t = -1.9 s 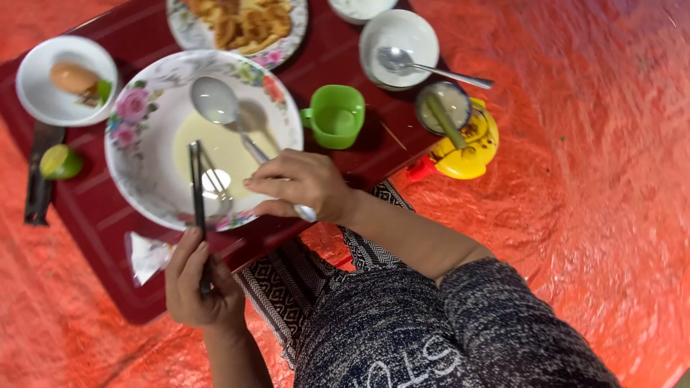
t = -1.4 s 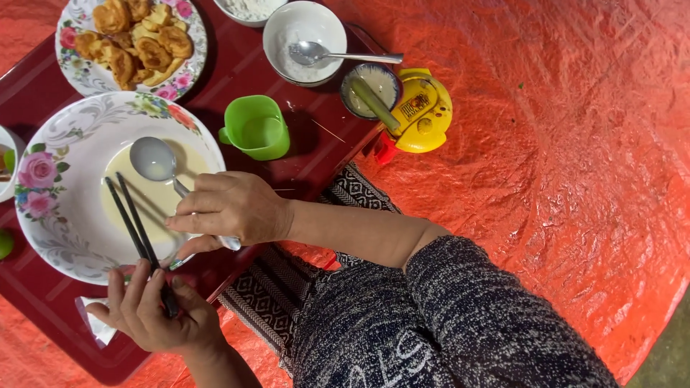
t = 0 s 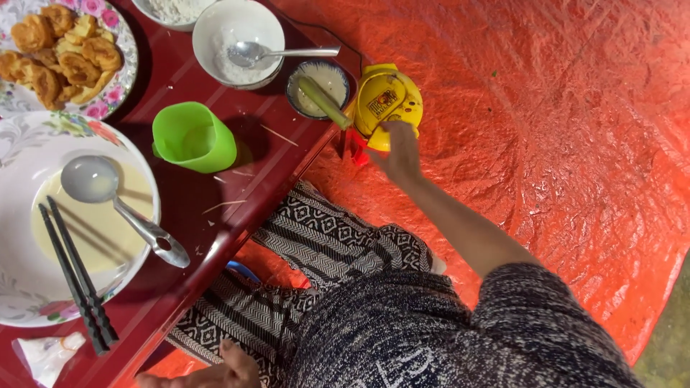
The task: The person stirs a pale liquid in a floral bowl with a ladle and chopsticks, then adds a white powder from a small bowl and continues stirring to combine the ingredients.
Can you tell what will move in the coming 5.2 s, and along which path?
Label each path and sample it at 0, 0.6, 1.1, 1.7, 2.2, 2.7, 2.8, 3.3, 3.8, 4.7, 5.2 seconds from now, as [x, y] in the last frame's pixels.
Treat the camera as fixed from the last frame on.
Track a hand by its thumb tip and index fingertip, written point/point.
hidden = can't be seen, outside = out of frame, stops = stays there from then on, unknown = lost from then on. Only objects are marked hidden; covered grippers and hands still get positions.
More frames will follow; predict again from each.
yellow waffle maker: [388, 108] [387, 105] [385, 105] [383, 104] [384, 105] [384, 105] [383, 105] [383, 105] [382, 105] [376, 122] [377, 124]
right hand: [363, 153]/[379, 130] [385, 130]/[408, 119] [383, 127]/[406, 119] [384, 127]/[407, 121] [384, 129]/[406, 120] [383, 126]/[401, 119] [382, 127]/[401, 120] [383, 125]/[403, 118] [385, 126]/[403, 118] [380, 113]/[405, 110] [386, 104]/[409, 97]

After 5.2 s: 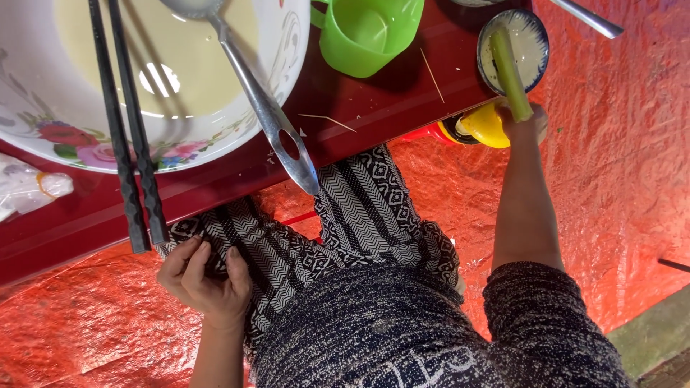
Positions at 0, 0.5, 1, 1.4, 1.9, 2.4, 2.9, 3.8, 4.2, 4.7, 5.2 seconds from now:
steel ladle: [233, 59] [233, 59] [233, 59] [233, 59] [233, 59] [233, 59] [162, 174] [164, 29] [290, 59] [196, 22] [254, 92]
pair of black chopsticks: [124, 119] [124, 119] [124, 119] [124, 119] [124, 119] [124, 119] [96, 222] [16, 135] [92, 79] outside [66, 61]
yellow waffle maker: [485, 121] [482, 121] [494, 117] [500, 118] [512, 115] [340, 310] stops
left hand: [227, 249]/[203, 246] [231, 250]/[208, 246] [241, 248]/[219, 244] [243, 246]/[222, 242] [244, 249]/[224, 243] [215, 286]/[176, 289] [154, 284]/[100, 280] outside outside unknown
right hand: [496, 105]/[520, 111] [479, 120]/[489, 130] [473, 118]/[488, 129] [471, 122]/[488, 133] [479, 117]/[495, 134] [556, 140]/[602, 123] [190, 254]/[171, 217] [182, 97]/[171, 76] [321, 92]/[309, 70] [207, 54]/[191, 43] [265, 121]/[251, 108]

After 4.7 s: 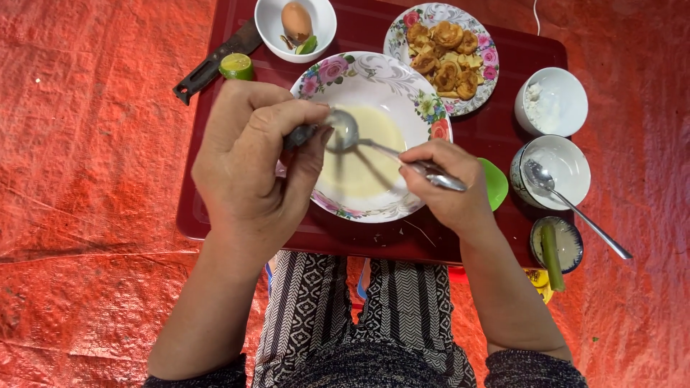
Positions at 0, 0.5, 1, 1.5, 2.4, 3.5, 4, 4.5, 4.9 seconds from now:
steel ladle: [388, 151] [406, 193] [446, 183] [388, 170] [394, 203] [407, 208] [427, 175] [413, 161] [386, 148]
pair of black chopsticks: [307, 133] [348, 149] [313, 111] [353, 107] [282, 216] [291, 218] [292, 227] [302, 229] [305, 240]
left hand: [317, 120]/[320, 106] [349, 147]/[354, 130] [339, 108]/[322, 110] [341, 121]/[334, 118] [295, 199]/[290, 195] [301, 202]/[297, 200] [307, 215]/[302, 210] [312, 222]/[308, 219] [313, 231]/[312, 226]
right hand: [407, 170]/[404, 164] [425, 209]/[423, 201] [462, 202]/[455, 199] [397, 190]/[394, 185] [396, 218]/[395, 213] [415, 226]/[415, 223] [423, 195]/[425, 190] [423, 186]/[419, 182] [394, 162]/[389, 162]

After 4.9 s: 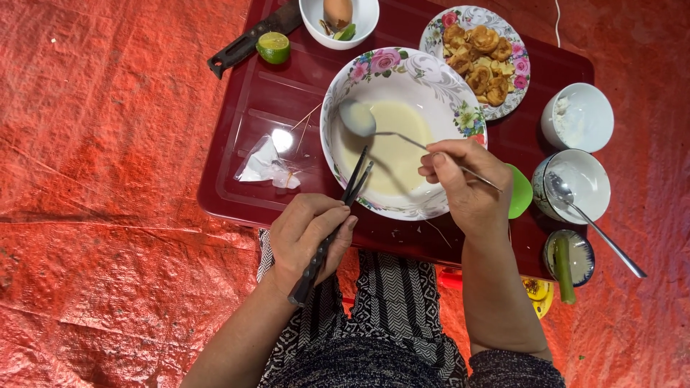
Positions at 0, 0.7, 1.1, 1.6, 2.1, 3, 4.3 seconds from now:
steel ladle: [415, 143] [422, 141] [465, 186] [416, 154] [468, 197] [450, 153] [441, 150]
pair of black chopsticks: [333, 224] [344, 216] [344, 198] [351, 179] [370, 203] [380, 166] [383, 162]
left hand: [352, 214]/[352, 209] [360, 203]/[358, 197] [360, 183]/[354, 182] [365, 168]/[364, 165] [387, 188]/[384, 189] [391, 154]/[389, 154] [392, 148]/[384, 157]
right hand: [437, 154]/[430, 154] [433, 159]/[432, 155] [484, 200]/[474, 200] [428, 181]/[428, 178] [484, 219]/[476, 214] [458, 177]/[455, 170] [446, 172]/[446, 164]

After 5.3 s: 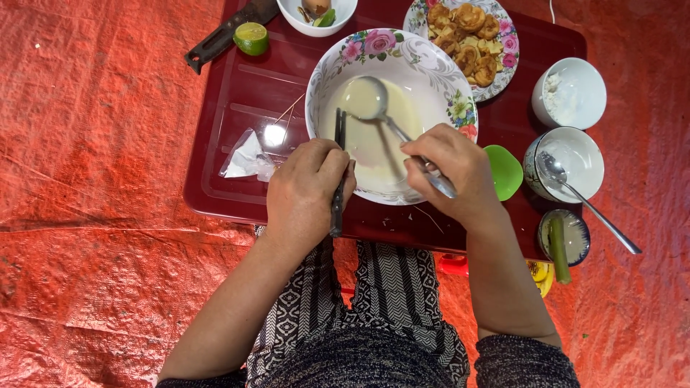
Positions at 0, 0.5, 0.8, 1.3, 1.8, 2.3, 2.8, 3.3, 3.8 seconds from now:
steel ladle: [397, 133] [450, 162] [463, 148] [460, 185] [426, 198] [431, 194] [458, 184] [488, 163] [502, 148]
pair of black chopsticks: [339, 172] [341, 197] [343, 196] [345, 210] [347, 211] [354, 203] [315, 150] [311, 140] [310, 145]
left hand: [346, 159]/[339, 168] [356, 180]/[351, 183] [357, 184]/[351, 188] [359, 200]/[350, 204] [356, 211]/[353, 208] [364, 197]/[360, 196] [318, 137]/[315, 129] [310, 130]/[309, 116] [309, 140]/[308, 124]
right hand: [410, 162]/[408, 156] [470, 191]/[467, 182] [479, 176]/[475, 171] [481, 211]/[474, 207] [452, 224]/[449, 210] [463, 212]/[459, 198] [497, 209]/[494, 193] [531, 192]/[529, 178] [545, 187]/[550, 170]

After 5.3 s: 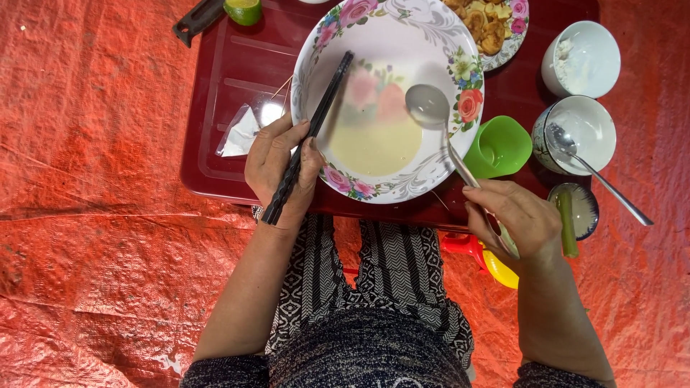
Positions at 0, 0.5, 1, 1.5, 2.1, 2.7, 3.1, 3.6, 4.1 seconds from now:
steel ladle: [457, 162] [439, 175] [447, 151] [500, 103] [506, 118] [417, 149] stops
pair of black chopsticks: [308, 136] [304, 131] [296, 125] [297, 116] [296, 114] [299, 114] [301, 115] stops
small steel spoon: [593, 170] [593, 170] [593, 170] [593, 170] [593, 170] [593, 170] [593, 170] [628, 171] [681, 170]
left hand: [309, 137]/[306, 125] [303, 122]/[304, 115] [297, 116]/[298, 111] [300, 106]/[303, 100] [300, 104]/[305, 99] [302, 101]/[307, 96] [306, 100]/[307, 96] [312, 97]/[307, 96] [314, 98]/[309, 96]
right hand: [470, 198]/[468, 190] [472, 204]/[468, 188] [489, 171]/[481, 156] [557, 142]/[556, 123] [525, 176]/[536, 169] [436, 184]/[445, 165] [572, 246]/[596, 239] [626, 213]/[642, 195] [659, 216]/[645, 202]

